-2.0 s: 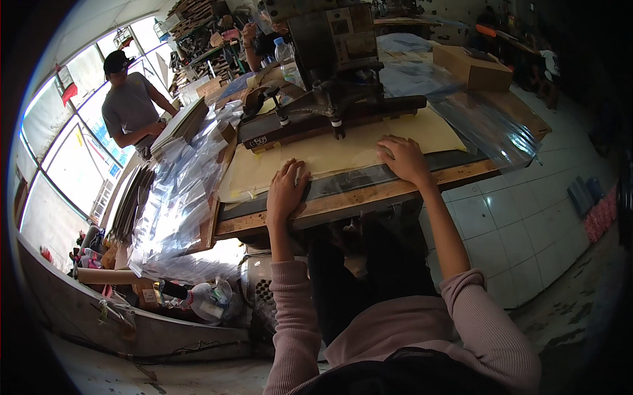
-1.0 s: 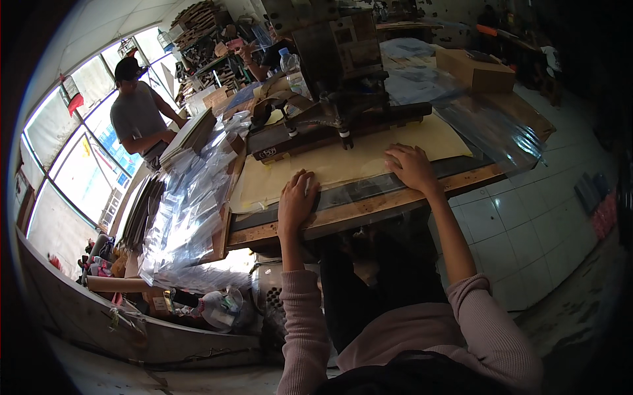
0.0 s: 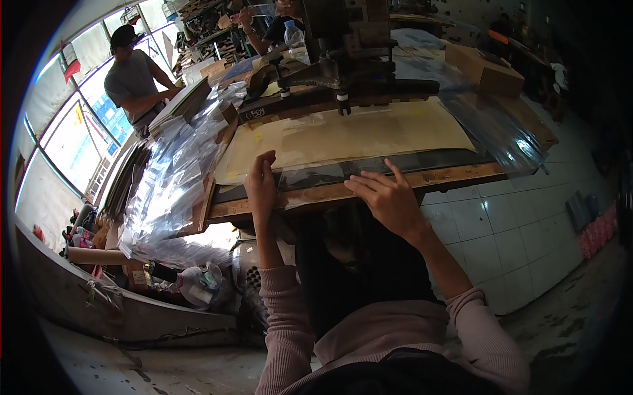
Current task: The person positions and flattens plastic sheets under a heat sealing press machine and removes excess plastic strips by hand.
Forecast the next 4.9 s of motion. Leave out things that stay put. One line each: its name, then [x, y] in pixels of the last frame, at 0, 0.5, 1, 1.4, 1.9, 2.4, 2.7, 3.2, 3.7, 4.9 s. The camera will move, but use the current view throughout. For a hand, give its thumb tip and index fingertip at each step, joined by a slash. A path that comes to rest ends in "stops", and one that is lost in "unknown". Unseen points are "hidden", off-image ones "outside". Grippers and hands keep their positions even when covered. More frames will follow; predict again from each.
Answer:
clear plastic sheet: [331, 173] [356, 201] [339, 179] [339, 177] [338, 176] [339, 177] [343, 179] [349, 183] [351, 180] [372, 157]
left hand: [266, 161]/[271, 153] [291, 164]/[282, 153] [302, 174]/[293, 148] [301, 172]/[295, 150] [298, 170]/[287, 158] [299, 171]/[287, 156] [299, 171]/[287, 157] [297, 172]/[288, 158] [297, 173]/[292, 155] [338, 169]/[333, 142]
right hand: [359, 193]/[353, 183] [396, 266]/[385, 228] [352, 153]/[349, 139] [354, 162]/[352, 154] [356, 168]/[357, 154] [356, 170]/[359, 153] [377, 199]/[389, 166] unknown

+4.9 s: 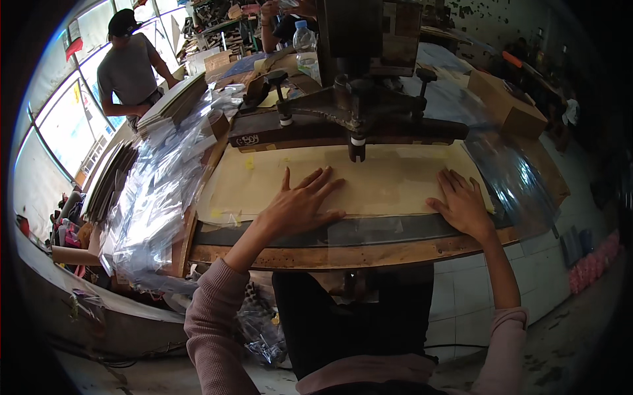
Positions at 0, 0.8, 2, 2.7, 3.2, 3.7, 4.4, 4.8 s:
clear plastic sheet: [381, 202] [393, 197] [393, 196] [391, 193] [391, 197] [393, 200] [395, 204] [387, 201]
right hand: [427, 202]/[443, 173] [437, 199]/[449, 173] [438, 194]/[447, 167] unknown

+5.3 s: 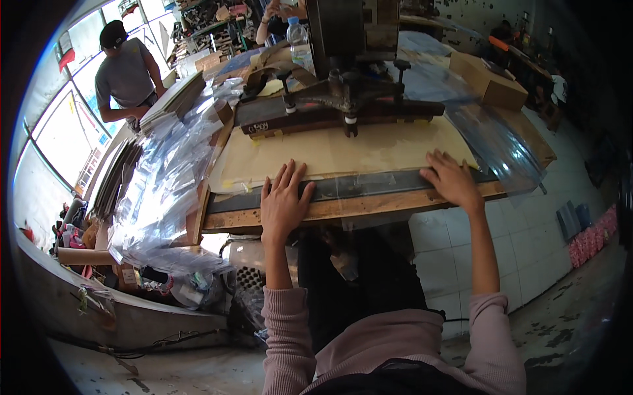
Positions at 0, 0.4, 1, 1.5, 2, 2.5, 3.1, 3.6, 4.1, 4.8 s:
clear plastic sheet: [374, 176] [372, 177] [373, 180] [374, 179] [373, 180] [376, 179] [376, 180] [378, 161] [356, 173] [366, 150]
left hand: [311, 185]/[300, 165] [305, 181]/[296, 166] [302, 179]/[294, 168] [301, 179]/[293, 168] [302, 179]/[294, 168] [303, 179]/[295, 167] [303, 180]/[294, 169] [307, 180]/[298, 167] [311, 185]/[297, 171] [317, 151]/[301, 136]

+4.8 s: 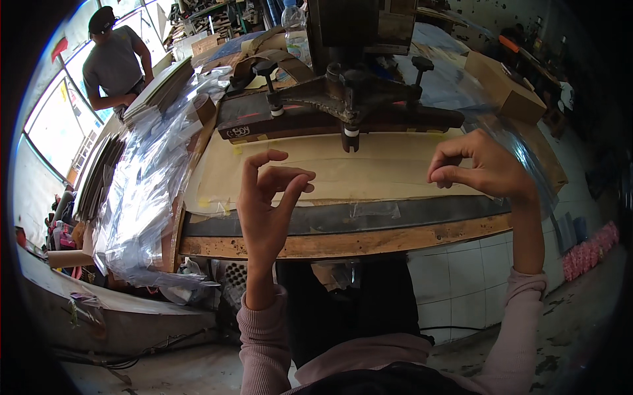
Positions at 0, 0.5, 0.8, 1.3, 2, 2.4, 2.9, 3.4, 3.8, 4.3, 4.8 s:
clear plastic sheet: [368, 178] [383, 211] [532, 194] [479, 55] [438, 88] [440, 88] [449, 83] stops
left hand: [305, 177]/[286, 157] [323, 200]/[310, 174] [303, 209]/[293, 184] [293, 207]/[282, 186] stops
right hand: [434, 180]/[438, 181] [442, 233]/[441, 233] [586, 199]/[576, 195] [496, 7]/[491, 10] [473, 95]/[477, 95] [474, 93]/[472, 96] [473, 138]/[464, 125] [474, 137]/[465, 125] [476, 139]/[465, 126] [476, 139]/[466, 126] [527, 149]/[532, 151]

